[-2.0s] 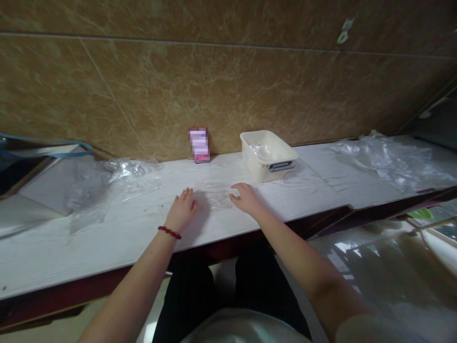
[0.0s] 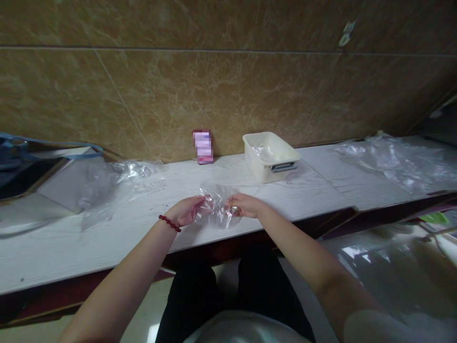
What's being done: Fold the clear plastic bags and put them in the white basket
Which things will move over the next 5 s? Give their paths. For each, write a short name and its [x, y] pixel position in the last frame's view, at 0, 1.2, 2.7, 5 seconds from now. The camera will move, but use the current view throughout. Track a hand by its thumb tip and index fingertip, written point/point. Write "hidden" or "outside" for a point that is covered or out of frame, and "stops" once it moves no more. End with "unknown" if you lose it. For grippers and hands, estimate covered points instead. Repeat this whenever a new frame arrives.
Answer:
clear plastic bag: [217, 206] [219, 212] [228, 200] hidden
left hand: [206, 199]/[210, 198] [210, 212]/[208, 209] [217, 202]/[220, 188] unknown
right hand: [225, 204]/[226, 204] [239, 202]/[233, 204] [240, 198]/[238, 187] unknown

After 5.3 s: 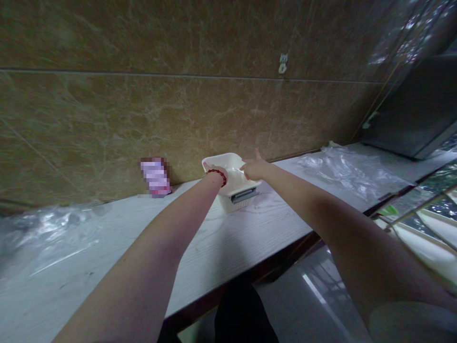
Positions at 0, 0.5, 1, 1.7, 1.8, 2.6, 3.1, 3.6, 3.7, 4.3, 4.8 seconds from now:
clear plastic bag: hidden hidden hidden hidden hidden [66, 237] [97, 234] [105, 251] [109, 254] [118, 258] [121, 252]
left hand: [224, 184]/[224, 175] [222, 180]/[223, 176] [229, 187]/[232, 183] [193, 169]/[195, 161] [187, 172]/[189, 164] [67, 245]/[70, 244] [74, 234]/[75, 243] [91, 241]/[94, 233] [91, 245]/[100, 229] [92, 266]/[115, 234] [99, 257]/[103, 258]
right hand: [250, 176]/[245, 180] [255, 167]/[248, 171] [242, 183]/[237, 185] [265, 183]/[258, 184] [263, 185]/[255, 187] [135, 229]/[127, 232] [125, 237]/[124, 225] [107, 243]/[121, 236] [110, 240]/[123, 235] [109, 244]/[119, 245] [123, 231]/[131, 233]

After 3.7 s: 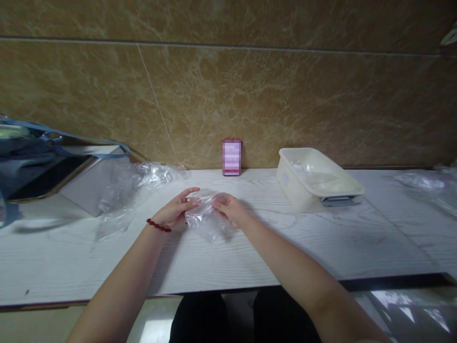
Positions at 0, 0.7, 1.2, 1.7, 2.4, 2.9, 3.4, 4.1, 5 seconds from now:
clear plastic bag: [208, 214] [215, 220] [218, 216] [221, 145] [238, 152] [244, 194] [237, 215] [243, 207] [232, 215]
left hand: [199, 203]/[199, 191] [201, 219]/[208, 199] [205, 214]/[203, 216] [215, 138]/[212, 139] [217, 131]/[214, 131] [225, 215]/[225, 214] [221, 239]/[220, 239] [241, 210]/[241, 198] [203, 197]/[199, 198]
right hand: [212, 203]/[215, 202] [214, 206]/[215, 209] [223, 199]/[224, 203] unknown

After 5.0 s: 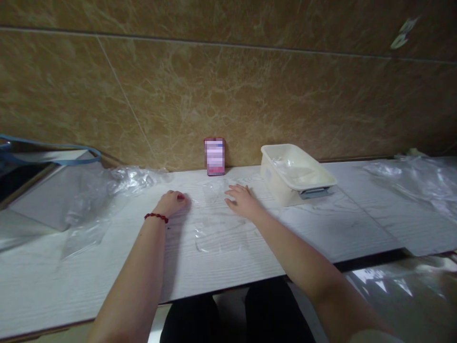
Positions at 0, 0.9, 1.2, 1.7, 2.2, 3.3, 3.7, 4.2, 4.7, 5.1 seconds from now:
left hand: [187, 199]/[183, 200] [194, 201]/[193, 203] [209, 205]/[205, 202] [195, 200]/[195, 200] [202, 209]/[208, 204] [205, 223]/[206, 204] unknown
right hand: [227, 199]/[225, 193] [208, 228]/[204, 217] [216, 209]/[212, 196] [221, 205]/[215, 207] [224, 210]/[219, 210] [214, 228]/[212, 209] [235, 199]/[237, 189] [251, 194]/[254, 191] [255, 190]/[255, 189] [249, 187]/[247, 186]

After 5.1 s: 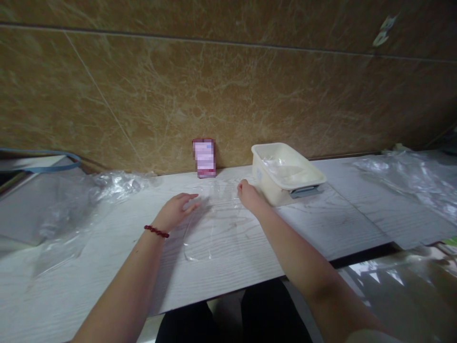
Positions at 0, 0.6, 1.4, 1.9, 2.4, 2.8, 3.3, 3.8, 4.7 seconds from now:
clear plastic bag: [214, 220] [221, 214] [223, 215] [222, 217] [217, 224] [216, 226] [208, 239] [205, 246] [213, 263]
left hand: [199, 205]/[199, 197] [229, 189]/[231, 193] [219, 198]/[221, 194] [202, 234]/[206, 223] [191, 255]/[196, 254] [189, 248]/[192, 243] [179, 294]/[187, 283] [181, 315]/[189, 280] [194, 324]/[205, 309]
right hand: [240, 188]/[238, 187] [228, 188]/[227, 188] [234, 213]/[229, 205] [235, 212]/[231, 199] [242, 256]/[237, 228] [235, 253]/[234, 222] [233, 263]/[217, 242] [230, 261]/[224, 261] [240, 277]/[225, 272]

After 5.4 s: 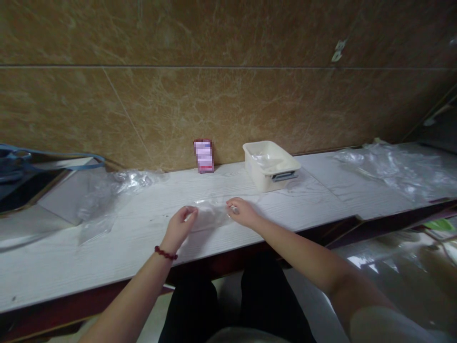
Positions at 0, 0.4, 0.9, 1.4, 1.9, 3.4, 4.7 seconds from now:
clear plastic bag: [212, 215] [211, 206] [214, 202] [214, 201] [217, 200] [222, 201] [211, 201]
left hand: [198, 212]/[198, 213] [198, 199]/[198, 201] [201, 197]/[200, 198] [200, 193]/[196, 190] [207, 194]/[206, 187] [221, 205]/[223, 194] [195, 198]/[190, 193]
right hand: [227, 211]/[225, 210] [224, 201]/[225, 201] [227, 198]/[228, 198] [228, 196]/[227, 195] [229, 195]/[228, 189] [229, 204]/[231, 195] [223, 201]/[225, 190]

